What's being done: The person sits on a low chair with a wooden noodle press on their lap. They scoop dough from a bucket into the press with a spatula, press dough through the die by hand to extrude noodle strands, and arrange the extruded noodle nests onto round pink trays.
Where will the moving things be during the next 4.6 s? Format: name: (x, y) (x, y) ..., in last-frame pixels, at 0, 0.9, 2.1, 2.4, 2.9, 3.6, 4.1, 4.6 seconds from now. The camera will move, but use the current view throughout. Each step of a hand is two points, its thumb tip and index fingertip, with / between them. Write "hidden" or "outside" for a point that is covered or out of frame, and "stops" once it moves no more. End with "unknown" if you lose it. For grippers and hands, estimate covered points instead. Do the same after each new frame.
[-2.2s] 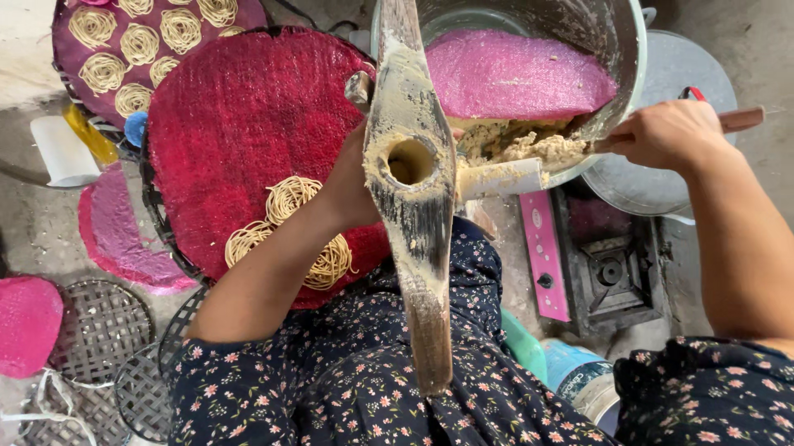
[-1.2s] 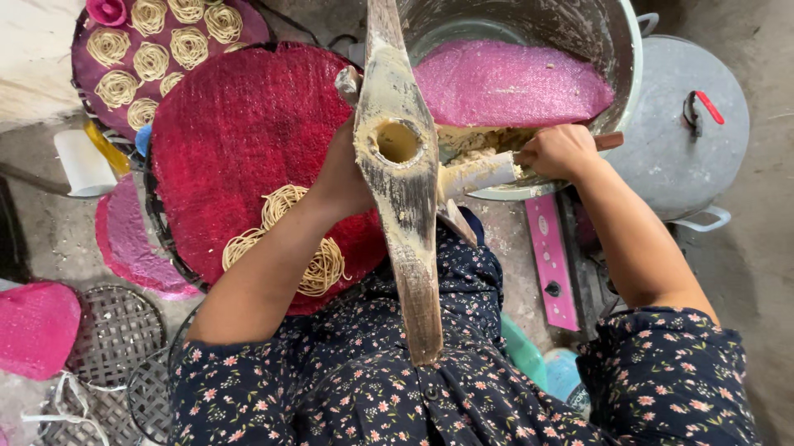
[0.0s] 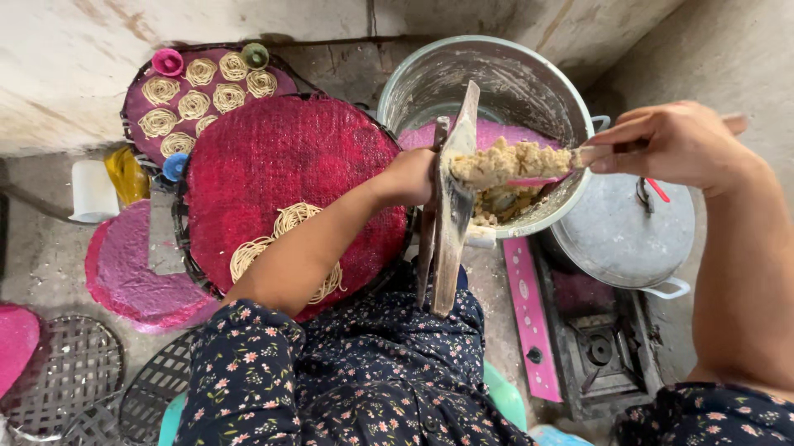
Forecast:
wooden noodle press barrel half: (457, 192) (456, 182) (474, 192) (453, 183) (469, 188) (460, 180) (441, 172) (443, 173)
wooden press plunger with white piston: (428, 225) (443, 224) (451, 228) (438, 223) (447, 224) (436, 222) (456, 224) (461, 222)
long wooden spatula: (602, 151) (634, 117) (575, 133) (630, 125) (593, 135) (625, 140) (639, 137) (618, 150)
left hand: (444, 186)/(446, 170) (448, 179)/(448, 169) (463, 187)/(461, 175) (447, 177)/(445, 172) (453, 185)/(448, 177) (449, 181)/(439, 170) (447, 167)/(452, 154) (447, 166)/(449, 156)
right hand: (599, 164)/(596, 142) (595, 126)/(626, 121) (522, 153)/(535, 142) (603, 136)/(633, 120) (541, 149)/(550, 147) (569, 149)/(593, 146) (598, 139)/(624, 137) (580, 156)/(605, 151)

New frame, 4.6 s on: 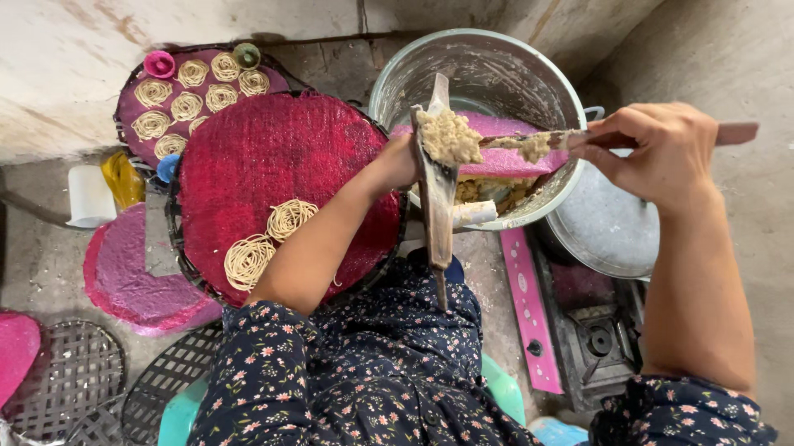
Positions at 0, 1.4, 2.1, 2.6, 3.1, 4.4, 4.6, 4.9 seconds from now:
wooden noodle press barrel half: (435, 167) (446, 168) (461, 173) (460, 173) (461, 183) (352, 179) (355, 196) (379, 215)
wooden press plunger with white piston: (455, 216) (467, 212) (446, 220) (443, 222) (434, 229) (435, 226) (455, 200) (447, 200)
long wooden spatula: (608, 138) (521, 176) (521, 203) (520, 194) (531, 178) (518, 227) stops
left hand: (439, 160)/(442, 150) (443, 165)/(443, 158) (448, 167)/(448, 161) (454, 172)/(454, 165) (451, 178)/(449, 172) (380, 216)/(395, 150) (377, 223)/(386, 185) (391, 236)/(398, 201)
right hand: (570, 145)/(595, 138) (507, 177)/(527, 174) (513, 206)/(528, 202) (517, 202)/(529, 200) (528, 191)/(538, 191) (495, 235)/(412, 221) (496, 194)/(438, 177) (482, 186)/(430, 171)

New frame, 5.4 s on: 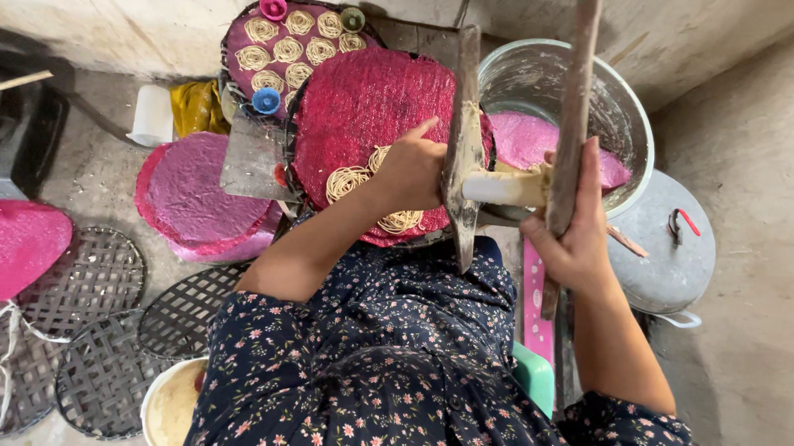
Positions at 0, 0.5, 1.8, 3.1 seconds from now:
wooden press plunger with white piston: (564, 173) (503, 156) (516, 161) (521, 185)
left hand: (450, 190)/(452, 170) (464, 189)/(460, 163) (398, 27)/(420, 61) (465, 180)/(469, 180)
right hand: (524, 220)/(597, 148) (499, 231)/(517, 156) (571, 233)/(548, 229) (567, 259)/(552, 241)

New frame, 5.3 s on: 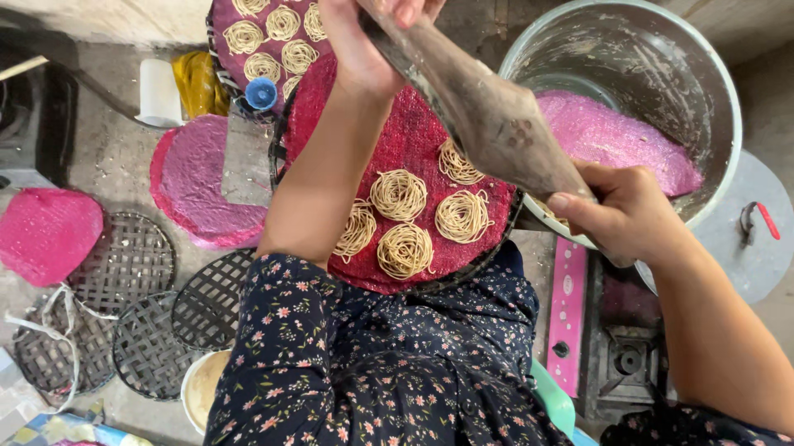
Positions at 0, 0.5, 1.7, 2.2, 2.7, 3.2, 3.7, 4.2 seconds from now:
wooden noodle press barrel half: (457, 124) (479, 129) (418, 103) (419, 114) (408, 113) (442, 128) (453, 107) (503, 89)
wooden press plunger with white piston: (499, 124) (536, 141) (451, 88) (460, 104) (443, 97) (479, 119) (493, 102) (544, 78)
left hand: outside/(377, 23) (486, 126)/(490, 133) outside outside outside/(296, 3) outside/(419, 22) (444, 101)/(441, 130) (473, 107)/(478, 35)
right hand: (563, 203)/(565, 175) (585, 222)/(576, 197) (511, 135)/(509, 160) (529, 161)/(527, 154) (514, 160)/(517, 134) (544, 184)/(536, 178) (544, 171)/(537, 167) (573, 168)/(554, 172)

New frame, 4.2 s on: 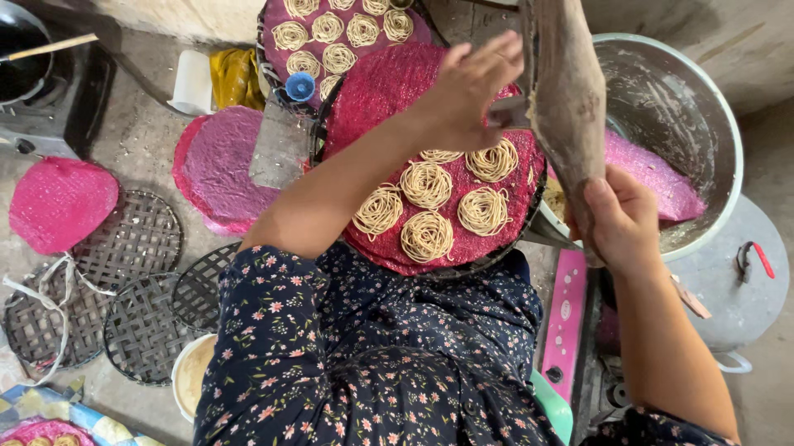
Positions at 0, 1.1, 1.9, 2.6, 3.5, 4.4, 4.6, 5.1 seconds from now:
wooden noodle press barrel half: (531, 105) (554, 180) (502, 186) (512, 204) (487, 196) (585, 206) (581, 193) (580, 188)
wooden press plunger with white piston: (569, 99) (740, 286) (585, 249) (563, 244) (554, 246) (541, 233) (543, 230) (543, 226)
long wooden spatula: (680, 291) (680, 291) (664, 260) (659, 255) (634, 248) outside outside outside
left hand: (500, 120)/(513, 56) (543, 195)/(531, 179) (538, 216)/(558, 163) (530, 225)/(546, 190) (512, 204)/(526, 176) (561, 190)/(569, 177) (554, 181)/(561, 171) (554, 179)/(556, 167)
right hand: (590, 182)/(571, 186) outside (630, 244)/(628, 241) (621, 259)/(633, 266) (599, 252)/(597, 239) outside (690, 188)/(692, 186) (770, 188)/outside

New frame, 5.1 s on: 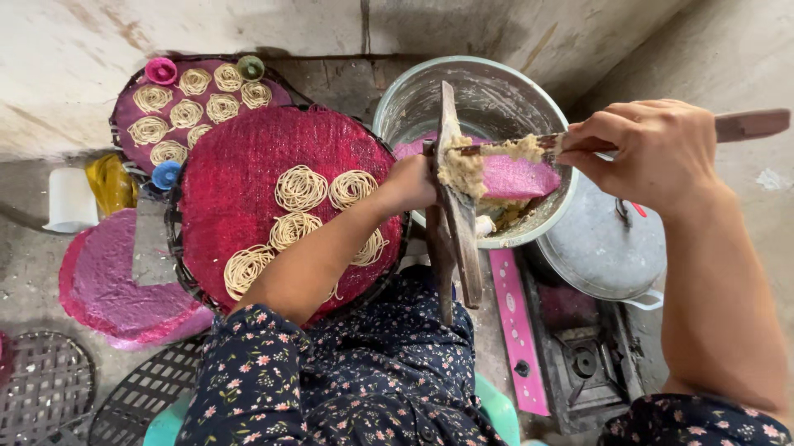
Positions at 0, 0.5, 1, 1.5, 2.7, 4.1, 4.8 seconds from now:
wooden noodle press barrel half: (457, 192) (445, 195) (450, 195) (443, 180) (441, 181) (464, 183) (439, 169)
wooden press plunger with white piston: (439, 235) (432, 242) (435, 238) (448, 232) (456, 240) (458, 234) (442, 229)
long wooden spatula: (614, 139) (598, 135) (607, 143) (592, 159) (528, 216) (518, 167) (510, 211)
left hand: (432, 192)/(432, 180) (423, 188)/(427, 178) (430, 194)/(427, 183) (438, 179)/(432, 165) (443, 175)/(444, 167) (451, 176)/(448, 175) (439, 163)/(441, 155)
right hand: (568, 151)/(585, 143) (550, 152)/(559, 143) (550, 163)/(560, 157) (566, 158)/(579, 149) (524, 230)/(530, 224) (524, 181)/(532, 180) (504, 214)/(519, 212)

